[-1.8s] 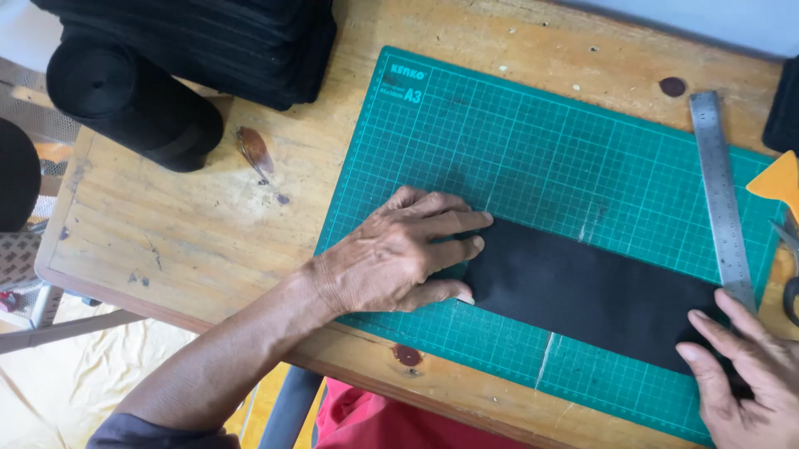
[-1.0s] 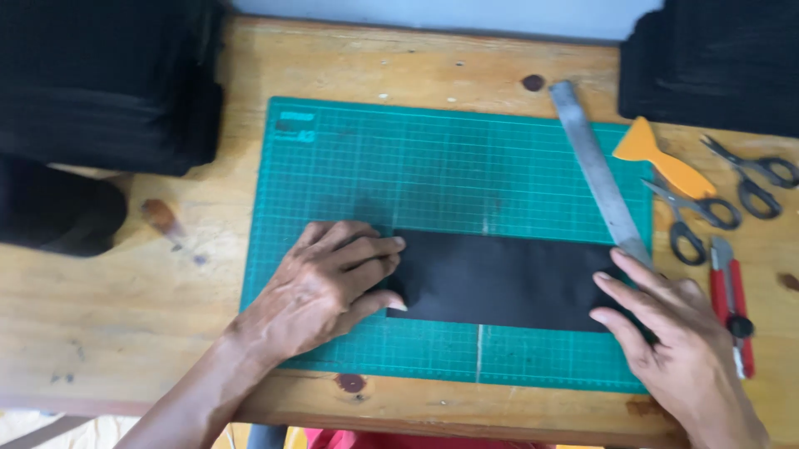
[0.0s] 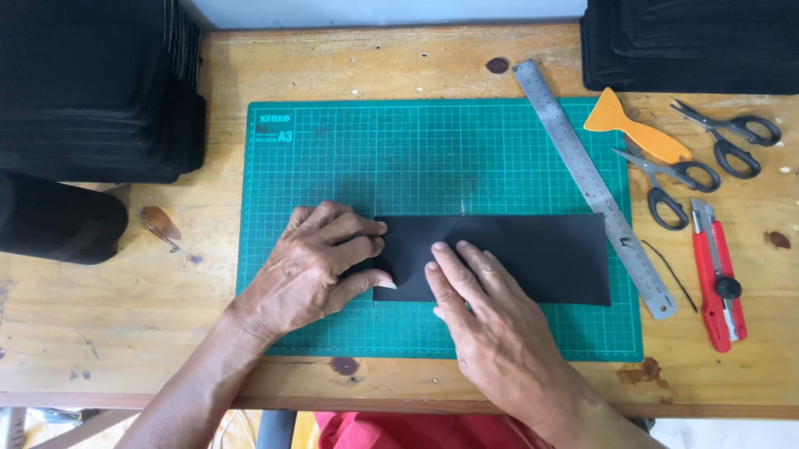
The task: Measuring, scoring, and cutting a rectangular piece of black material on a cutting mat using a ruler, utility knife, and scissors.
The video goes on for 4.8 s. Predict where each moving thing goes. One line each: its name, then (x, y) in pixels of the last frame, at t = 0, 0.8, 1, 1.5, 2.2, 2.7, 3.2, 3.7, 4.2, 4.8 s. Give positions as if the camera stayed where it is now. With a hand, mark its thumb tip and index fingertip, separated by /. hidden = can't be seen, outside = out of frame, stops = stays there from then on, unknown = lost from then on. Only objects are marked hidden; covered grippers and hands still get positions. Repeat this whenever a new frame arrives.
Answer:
left hand: (389, 280)/(380, 252) (373, 288)/(369, 249) (369, 293)/(368, 250) (374, 293)/(368, 250) (380, 293)/(381, 247) (377, 290)/(377, 248) stops
right hand: (436, 308)/(429, 263) (548, 292)/(554, 259) (557, 288)/(564, 260) (563, 292)/(567, 259) (599, 281)/(577, 260) (536, 281)/(543, 252) (522, 282)/(502, 252) (555, 284)/(543, 256) (556, 287)/(542, 256) (476, 286)/(467, 261)

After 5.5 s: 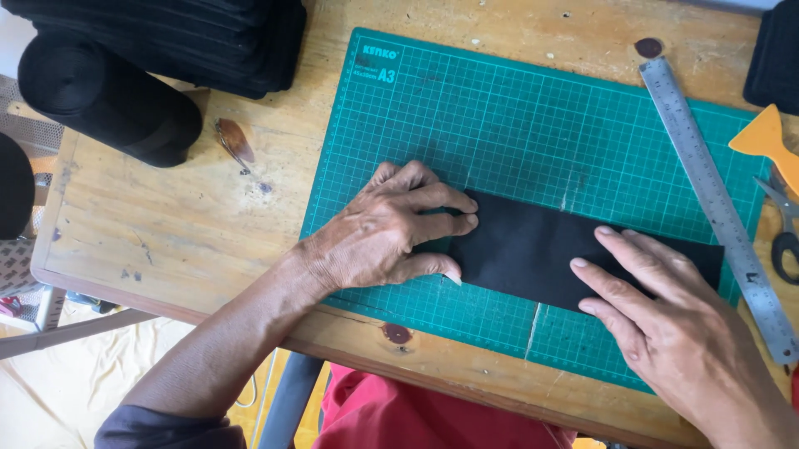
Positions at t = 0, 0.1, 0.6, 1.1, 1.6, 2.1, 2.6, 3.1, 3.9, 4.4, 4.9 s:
steel ruler: (713, 200) (713, 200) (713, 200) (713, 200) (713, 200) (705, 195) (702, 194) (666, 222) (691, 246) stops
left hand: (458, 281)/(472, 228) (458, 279)/(473, 227) (467, 273)/(476, 225) (468, 275)/(482, 228) (676, 299)/(674, 289) (702, 324)/(721, 288) (693, 308)/(720, 287) (701, 324)/(702, 274) (696, 327)/(715, 280) (698, 323)/(723, 269) (690, 322)/(706, 272)
right hand: (587, 305)/(572, 263) (608, 316)/(594, 265) (667, 323)/(672, 281) (682, 321)/(678, 294) (682, 323)/(680, 294) (770, 319)/(781, 301) (771, 313)/(791, 294) (675, 336)/(674, 332) (641, 371)/(709, 340) (640, 369)/(708, 338) (654, 384)/(701, 366)

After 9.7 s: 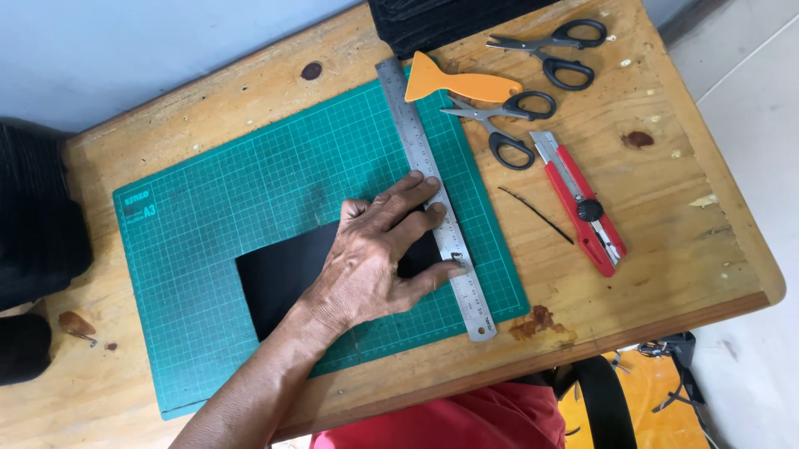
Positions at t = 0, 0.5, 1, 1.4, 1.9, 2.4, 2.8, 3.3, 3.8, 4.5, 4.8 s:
red utility knife: (581, 202) (581, 202) (581, 202) (575, 203) (657, 281) (699, 274) (596, 255) (496, 247) (482, 254) (480, 274) (487, 295)
left hand: (459, 271)/(444, 212) (464, 272)/(450, 212) (462, 274)/(449, 214) (462, 274)/(447, 214) (462, 276)/(447, 214) (466, 274)/(450, 213) (470, 283)/(449, 217) stops

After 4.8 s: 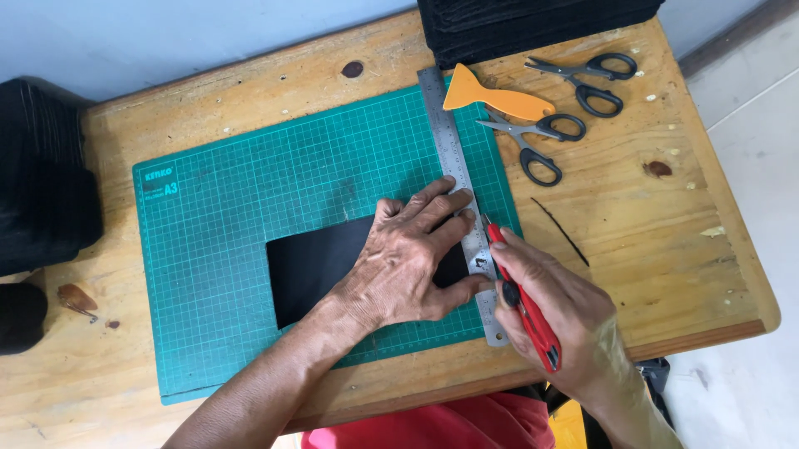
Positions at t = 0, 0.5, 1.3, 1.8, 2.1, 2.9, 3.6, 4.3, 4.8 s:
red utility knife: (522, 296) (530, 331) (558, 325) (509, 256) (508, 256) (501, 291) (541, 387) (526, 331) (537, 329)
right hand: (504, 286)/(496, 248) (510, 319)/(504, 286) (524, 312)/(531, 269) (493, 247)/(492, 207) (495, 247)/(492, 207) (497, 284)/(487, 242) (522, 360)/(512, 323) (509, 313)/(512, 282) (519, 306)/(518, 278)

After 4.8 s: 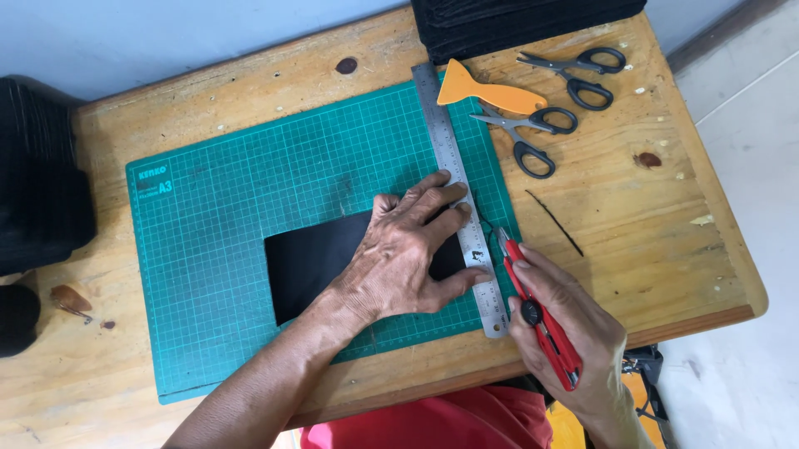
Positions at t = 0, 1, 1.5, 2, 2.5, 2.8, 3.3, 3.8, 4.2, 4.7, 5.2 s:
black rectangular sheet: (373, 253) (373, 253) (362, 258) (354, 260) (349, 264) (346, 266) (342, 277) (328, 265) (328, 264) (286, 239) (235, 215)
steel ruler: (459, 198) (459, 204) (459, 204) (459, 204) (468, 181) (457, 185) (448, 207) (448, 207) (452, 207) (451, 177) (451, 177)
red utility knife: (541, 309) (584, 267) (579, 288) stops
left hand: (485, 280)/(471, 213) (460, 288)/(439, 193) (448, 283)/(435, 193) (441, 282)/(427, 196) (417, 279)/(422, 191) (416, 289)/(421, 201) (407, 243)/(388, 245) (386, 210)/(358, 208) (386, 235)/(360, 211) (324, 186)/(311, 168) (281, 158)/(263, 137)
right hand: (518, 297)/(516, 269) (604, 276)/(562, 224) (520, 247)/(522, 222) (502, 231)/(488, 216) (489, 223)/(495, 207) (464, 227)/(454, 212) (523, 226)/(517, 213) (710, 344)/(728, 329) (468, 289)/(483, 259) (545, 160)/(565, 134) (514, 177)/(546, 134)

